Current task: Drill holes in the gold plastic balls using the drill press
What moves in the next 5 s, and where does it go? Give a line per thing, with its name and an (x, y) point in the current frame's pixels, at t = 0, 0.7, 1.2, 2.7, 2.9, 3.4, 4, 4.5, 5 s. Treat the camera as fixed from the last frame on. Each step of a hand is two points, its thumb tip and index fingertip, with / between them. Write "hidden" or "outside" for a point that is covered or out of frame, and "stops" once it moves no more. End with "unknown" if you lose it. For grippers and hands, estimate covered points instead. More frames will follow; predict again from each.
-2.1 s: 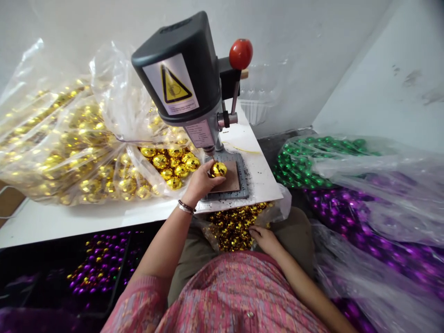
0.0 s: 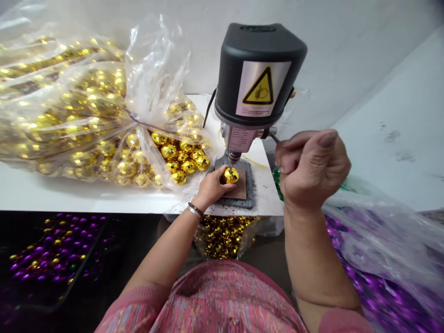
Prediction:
drill press lever with red knob: (293, 161) (283, 172) (305, 128) (306, 132) (308, 125) (305, 127) (304, 129) (306, 131) (308, 132)
gold plastic ball: (203, 163) (203, 163) (203, 163) (212, 173) (211, 176) outside hidden hidden hidden
gold plastic ball: (188, 167) (188, 167) (188, 167) (188, 167) (188, 167) (188, 167) (196, 165) (215, 171) (228, 174)
left hand: (233, 185)/(229, 166) (234, 186)/(229, 166) (232, 191)/(230, 172) (209, 174)/(211, 167) (203, 172)/(214, 171) (63, 181)/(88, 172) (201, 174)/(197, 161) (219, 177)/(212, 165) (229, 182)/(228, 169)
right hand: (330, 132)/(284, 151) (312, 160)/(285, 167) (362, 54)/(314, 102) (343, 77)/(309, 105) (348, 64)/(315, 95) (344, 67)/(314, 99) (343, 74)/(308, 103) (341, 75)/(310, 102) (340, 78)/(311, 104)

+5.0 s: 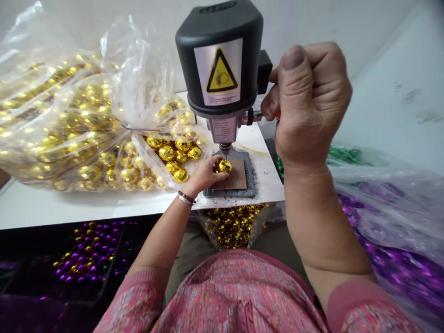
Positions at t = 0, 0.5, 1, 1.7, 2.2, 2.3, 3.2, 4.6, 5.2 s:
drill press lever with red knob: (283, 110) (279, 119) (272, 150) (269, 156) (280, 103) (278, 105) (278, 110) (286, 109) (279, 129)
gold plastic ball: (225, 166) (229, 167) (229, 167) (229, 168) (226, 196) (228, 210) hidden hidden hidden
gold plastic ball: (195, 153) (195, 153) (195, 153) (195, 153) (195, 153) (195, 153) (197, 161) (225, 167) (228, 167)
left hand: (227, 175)/(225, 161) (233, 177)/(229, 159) (232, 177)/(229, 158) (233, 178)/(229, 159) (227, 210)/(230, 185) (225, 218)/(229, 193) (201, 165)/(196, 151) (226, 176)/(223, 160) (232, 177)/(229, 159)
right hand: (298, 45)/(280, 80) (303, 51)/(272, 100) (287, 118)/(267, 137) (299, 126)/(276, 145) (299, 23)/(282, 69) (300, 28)/(278, 69) (299, 48)/(279, 82) (289, 46)/(276, 84) (296, 82)/(273, 110)

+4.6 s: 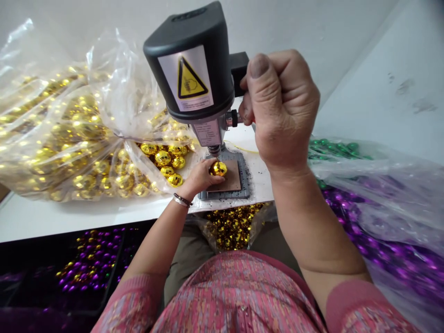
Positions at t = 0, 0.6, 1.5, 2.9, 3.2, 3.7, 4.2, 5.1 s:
drill press lever with red knob: (258, 113) (253, 133) (250, 156) (251, 128) (252, 127) (255, 126) (256, 122) (257, 129)
gold plastic ball: (175, 180) (175, 180) (175, 180) (175, 182) (179, 181) (198, 173) (208, 170) (222, 170)
left hand: (220, 178)/(217, 162) (226, 179)/(222, 161) (227, 179)/(223, 162) (181, 182)/(175, 178) (185, 185)/(178, 172) (194, 168)/(199, 163) (214, 175)/(208, 160) (224, 179)/(221, 159)
right hand: (250, 54)/(246, 89) (259, 88)/(247, 115) (266, 141)/(253, 149) (264, 75)/(254, 95) (265, 74)/(255, 94) (262, 78)/(255, 98) (262, 77)/(246, 96) (262, 74)/(246, 107)

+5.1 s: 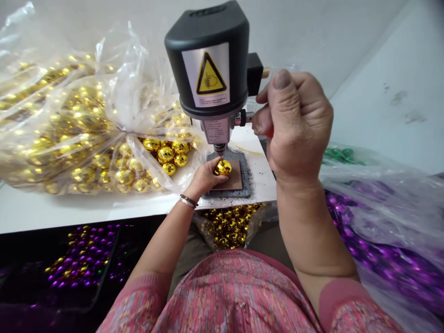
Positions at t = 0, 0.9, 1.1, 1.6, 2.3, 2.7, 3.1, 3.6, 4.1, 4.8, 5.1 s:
drill press lever with red knob: (272, 127) (260, 153) (258, 157) (267, 117) (266, 122) (265, 124) (265, 123) (264, 126) (269, 122) (269, 131) (264, 142)
gold plastic ball: (224, 168) (216, 170) (215, 170) (210, 181) hidden hidden hidden hidden hidden hidden hidden
gold plastic ball: (180, 160) (180, 160) (180, 160) (180, 160) (180, 160) (180, 160) (180, 173) (172, 182) (211, 168) (221, 168) (221, 168)
left hand: (226, 178)/(223, 158) (227, 178)/(225, 161) (227, 178)/(226, 163) (223, 188)/(222, 167) (173, 161)/(167, 148) (178, 162)/(174, 150) (190, 177)/(188, 167) (181, 177)/(191, 172) (218, 174)/(215, 164) (227, 177)/(222, 158) (229, 178)/(223, 159)
right hand: (286, 72)/(261, 105) (275, 132)/(263, 143) (273, 141)/(261, 150) (285, 53)/(267, 84) (283, 75)/(268, 91) (283, 78)/(269, 95) (281, 86)/(265, 99) (276, 92)/(264, 101) (278, 93)/(261, 102) (273, 90)/(257, 110) (269, 103)/(254, 124)

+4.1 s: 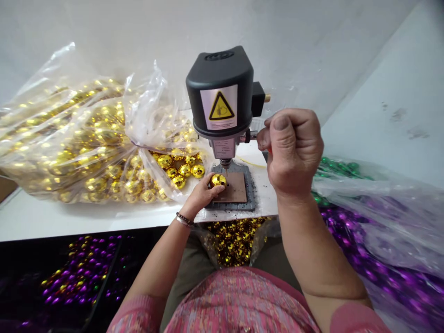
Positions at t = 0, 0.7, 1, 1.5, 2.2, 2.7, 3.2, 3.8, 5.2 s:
drill press lever with red knob: (273, 143) (273, 151) (268, 160) (266, 169) (268, 138) (269, 142) (269, 142) (273, 142) (267, 168)
gold plastic ball: (219, 181) (228, 181) (226, 181) (224, 183) (214, 194) hidden hidden hidden hidden
gold plastic ball: (198, 171) (198, 171) (198, 171) (198, 171) (198, 171) (198, 171) (199, 170) (220, 180) (230, 181)
left hand: (224, 187)/(220, 177) (233, 190)/(227, 171) (234, 190)/(229, 172) (234, 191)/(230, 174) (230, 200)/(227, 179) (213, 201)/(213, 188) (203, 178)/(201, 164) (226, 183)/(225, 179) (234, 191)/(228, 172)
right hand: (279, 121)/(265, 126) (275, 119)/(262, 132) (272, 128)/(258, 144) (275, 152)/(265, 159) (283, 90)/(273, 111) (281, 102)/(275, 114) (281, 110)/(269, 119) (285, 109)/(270, 117) (278, 149)/(267, 157)

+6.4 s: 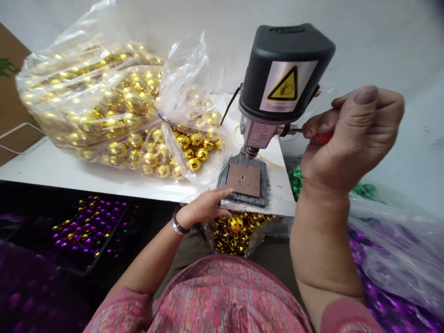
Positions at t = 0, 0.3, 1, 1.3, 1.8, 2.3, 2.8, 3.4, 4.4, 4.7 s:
drill press lever with red knob: (323, 134) (320, 140) (332, 119) (332, 86) (330, 75) (335, 81) (325, 141) (308, 161) (328, 129) (325, 133)
gold plastic ball: (194, 165) (195, 162) (227, 169) (231, 171) (240, 171) (247, 172) (246, 172) (245, 172) (239, 197) (234, 230)
left hand: (230, 212)/(235, 191) (195, 165)/(195, 159) (223, 168)/(228, 159) (231, 169)/(232, 161) (238, 178)/(239, 162) (248, 182)/(247, 164) (249, 182)/(246, 163) (249, 182)/(247, 164) (238, 208)/(243, 185) (226, 195)/(227, 179)
right hand: (367, 91)/(341, 106) (363, 98)/(338, 112) (374, 64)/(347, 90) (362, 24)/(352, 51) (357, 18)/(341, 44) (365, 16)/(345, 46) (352, 93)/(312, 117) (332, 141)/(308, 148) (372, 80)/(336, 98) (372, 86)/(336, 99)

